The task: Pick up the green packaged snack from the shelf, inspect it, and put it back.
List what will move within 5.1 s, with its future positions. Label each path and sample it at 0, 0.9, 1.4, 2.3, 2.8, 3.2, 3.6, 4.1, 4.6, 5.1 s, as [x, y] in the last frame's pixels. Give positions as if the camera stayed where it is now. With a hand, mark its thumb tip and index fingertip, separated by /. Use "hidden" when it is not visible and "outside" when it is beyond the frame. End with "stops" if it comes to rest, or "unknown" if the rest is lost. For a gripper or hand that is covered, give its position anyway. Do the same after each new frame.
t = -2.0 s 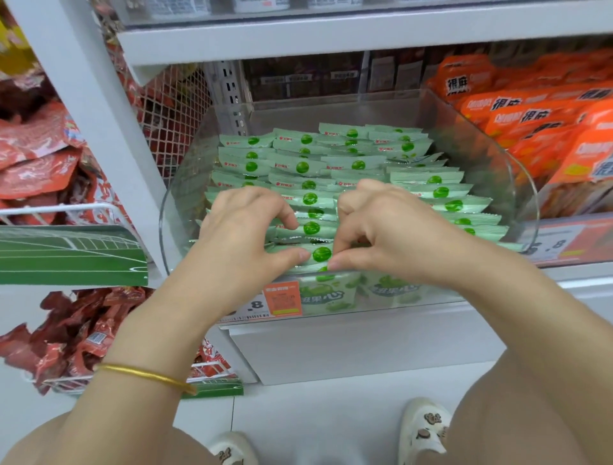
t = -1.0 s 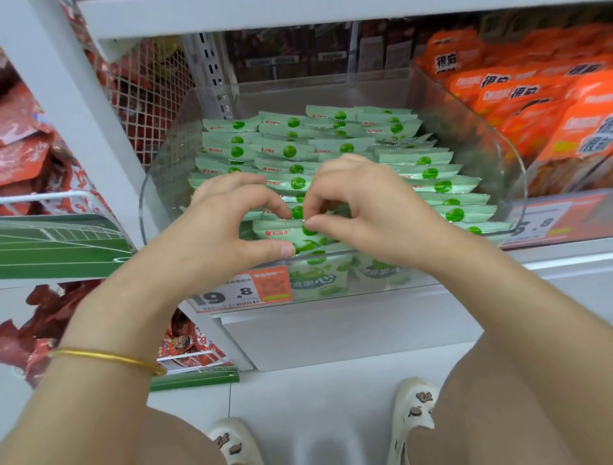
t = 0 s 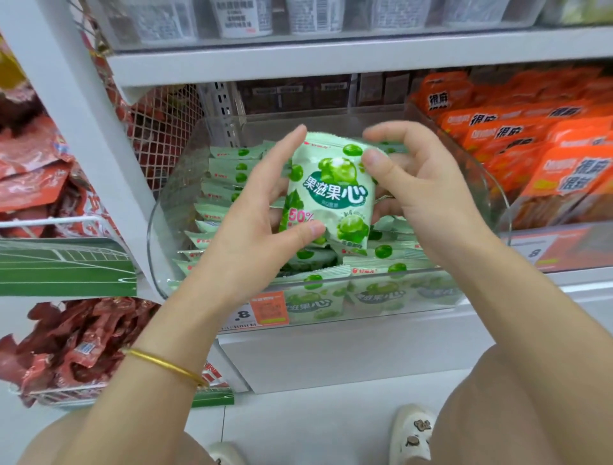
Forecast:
green snack packet: [330, 192] [313, 173] [329, 168] [325, 168] [307, 157] [305, 191] [297, 221] [289, 253] [293, 265] [300, 262]
left hand: [326, 225]/[314, 121] [317, 203]/[304, 168] [329, 205]/[297, 125] [322, 214]/[319, 146] [279, 176]/[270, 140] [253, 171]/[280, 169] [229, 177]/[254, 171] [284, 217]/[281, 232] [295, 252]/[281, 263] [287, 240]/[293, 218]
right hand: [363, 152]/[364, 132] [373, 140]/[336, 130] [349, 168]/[338, 134] [349, 172]/[346, 135] [372, 191]/[337, 143] [325, 194]/[328, 168] [307, 231]/[321, 214] [302, 251]/[308, 238] [303, 263]/[308, 260] [292, 243]/[296, 243]

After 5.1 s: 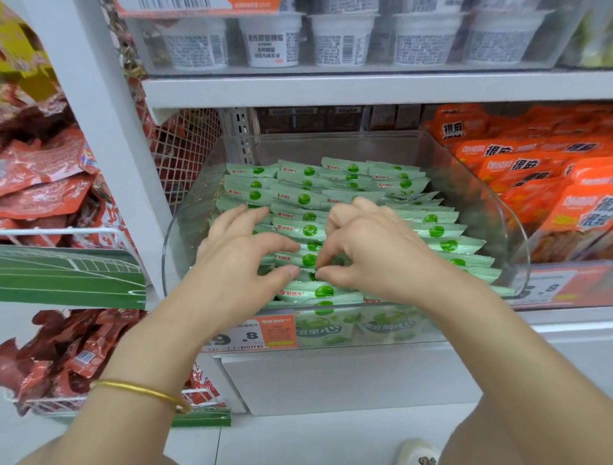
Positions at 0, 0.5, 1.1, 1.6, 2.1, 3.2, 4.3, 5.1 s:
green snack packet: [303, 262] [303, 257] [301, 201] [342, 204] [344, 199] [351, 203] [333, 205] [309, 255]
left hand: [299, 261]/[306, 239] [300, 265]/[301, 221] [294, 195]/[255, 140] [343, 254]/[328, 158] [321, 235]/[326, 180] [349, 243]/[345, 148] [255, 193]/[262, 186] [260, 196]/[279, 199]
right hand: [305, 265]/[308, 265] [318, 230]/[319, 241] [332, 205]/[341, 123] [372, 183]/[355, 149] [369, 180]/[367, 140] [376, 183]/[364, 149] [345, 203]/[350, 187] [296, 241]/[295, 226]

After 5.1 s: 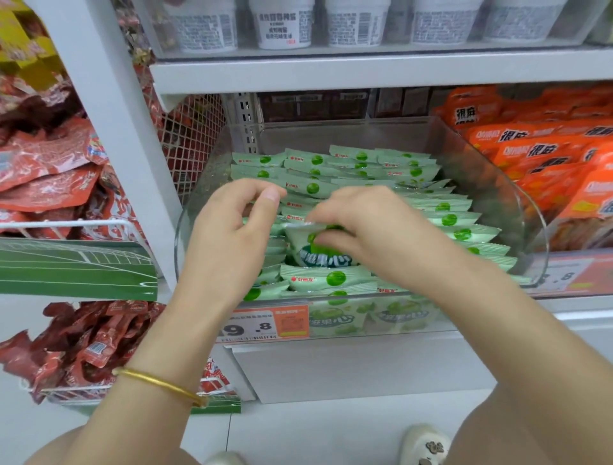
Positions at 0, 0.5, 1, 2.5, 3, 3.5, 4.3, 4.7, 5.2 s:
green snack packet: [323, 245] [316, 253] [315, 261] stops
green snack packet: hidden hidden [320, 236] [319, 223] [351, 188] [355, 194] [371, 175] [353, 167] [357, 171]
left hand: [273, 186]/[291, 188] [305, 218]/[297, 239] [314, 227]/[301, 250] [305, 248]/[288, 169] [329, 220]/[316, 125] [339, 227]/[339, 145] [365, 217]/[349, 159] [330, 192]/[343, 165] [311, 175]/[336, 154]
right hand: [308, 231]/[306, 216] [307, 250]/[315, 238] [315, 258]/[325, 247] [326, 202]/[327, 206] [379, 154]/[377, 160] [388, 166]/[375, 130] [391, 170]/[385, 144] [414, 141]/[383, 135] [380, 173]/[399, 147]

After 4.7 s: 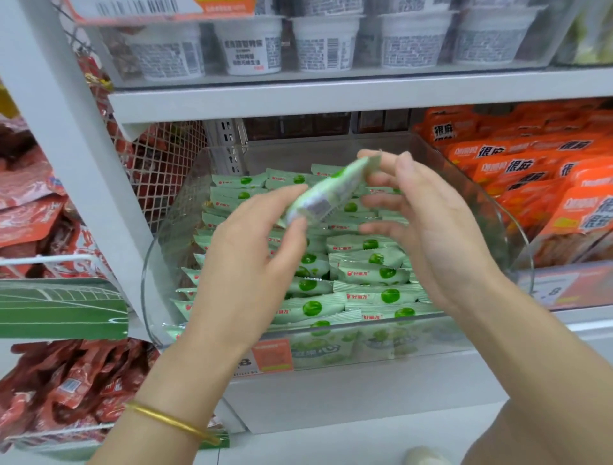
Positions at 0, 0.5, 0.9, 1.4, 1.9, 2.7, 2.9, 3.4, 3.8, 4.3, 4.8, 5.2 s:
green snack packet: [329, 192] [333, 197] [336, 203] [320, 205] [316, 216] [300, 252] [296, 256] [296, 262] [291, 270] [296, 271] stops
green snack packet: hidden hidden hidden hidden hidden hidden hidden hidden [291, 259] [291, 259] [291, 248] [307, 198]
left hand: [306, 218]/[319, 189] [285, 201]/[311, 179] [333, 242]/[314, 171] [279, 198]/[248, 165] [232, 190]/[255, 196] [247, 213]/[264, 205] [257, 210]/[273, 224] [277, 232]/[270, 249] [271, 233]/[265, 222] [271, 242]/[269, 219] [277, 242]/[265, 215] [279, 221]/[267, 187]
right hand: [389, 164]/[359, 158] [357, 197]/[374, 170] [360, 200]/[356, 175] [385, 210]/[350, 180] [325, 212]/[336, 207] [297, 247]/[293, 238] [282, 261]/[283, 232] [288, 268]/[302, 251] [292, 262]/[298, 254] [293, 237]/[298, 231] [290, 227]/[293, 233] [340, 165]/[335, 176]

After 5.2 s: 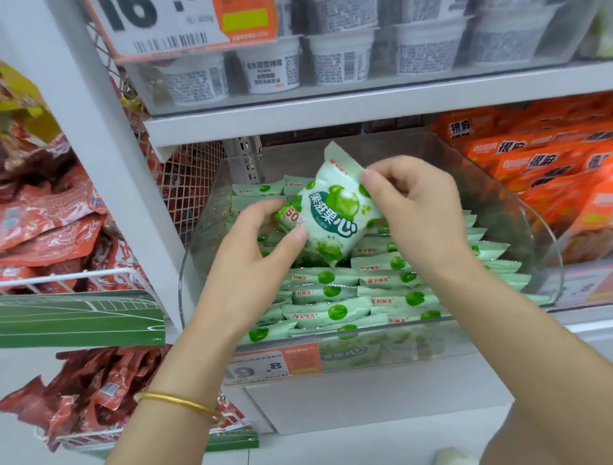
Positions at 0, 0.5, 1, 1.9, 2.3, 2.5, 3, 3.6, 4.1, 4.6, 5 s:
green snack packet: [330, 206] [357, 223] [364, 225] [349, 208] [348, 214] [349, 213] [325, 221] [318, 242] [306, 257] [317, 260] [317, 260]
left hand: [302, 228]/[289, 195] [332, 246]/[332, 216] [333, 241]/[336, 212] [326, 214]/[325, 193] [351, 250]/[320, 176] [352, 251]/[322, 174] [276, 205]/[277, 193] [261, 219]/[267, 202] [287, 236]/[291, 237] [290, 244]/[291, 246] [293, 230]/[290, 212]
right hand: [360, 171]/[355, 182] [376, 195]/[367, 203] [388, 192]/[373, 207] [382, 198]/[372, 160] [372, 209]/[370, 160] [373, 211]/[371, 161] [355, 232]/[348, 198] [314, 233]/[313, 207] [309, 258]/[316, 248] [310, 249]/[319, 244] [318, 242]/[328, 232]

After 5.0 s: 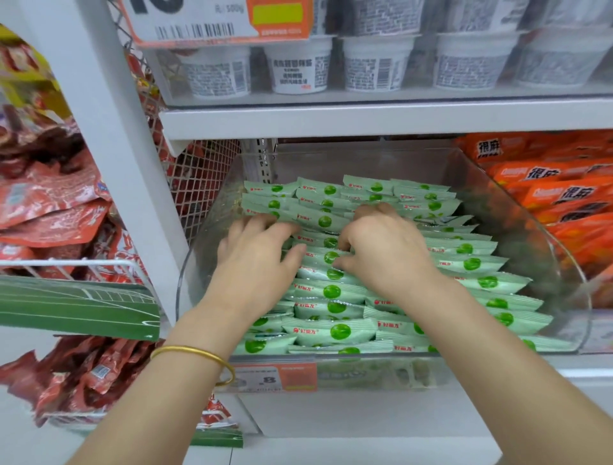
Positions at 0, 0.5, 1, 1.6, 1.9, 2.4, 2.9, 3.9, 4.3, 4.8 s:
green snack packet: [320, 257] [325, 237] [361, 232] [375, 230] [379, 230] [373, 225] [379, 223] [341, 221] [322, 245] [322, 260]
left hand: [302, 237]/[300, 217] [301, 248]/[284, 196] [345, 250]/[337, 211] [364, 271]/[360, 198] [356, 260]/[359, 187] [360, 250]/[365, 210] [378, 251]/[352, 199] [266, 201]/[271, 185] [264, 224]/[289, 198] [304, 241]/[308, 239]
right hand: [327, 252]/[338, 242] [336, 217]/[336, 220] [404, 187]/[397, 176] [405, 209]/[390, 190] [403, 215]/[399, 190] [439, 196]/[395, 194] [399, 225]/[401, 179] [348, 220]/[355, 196] [314, 250]/[324, 226] [324, 251]/[332, 243]

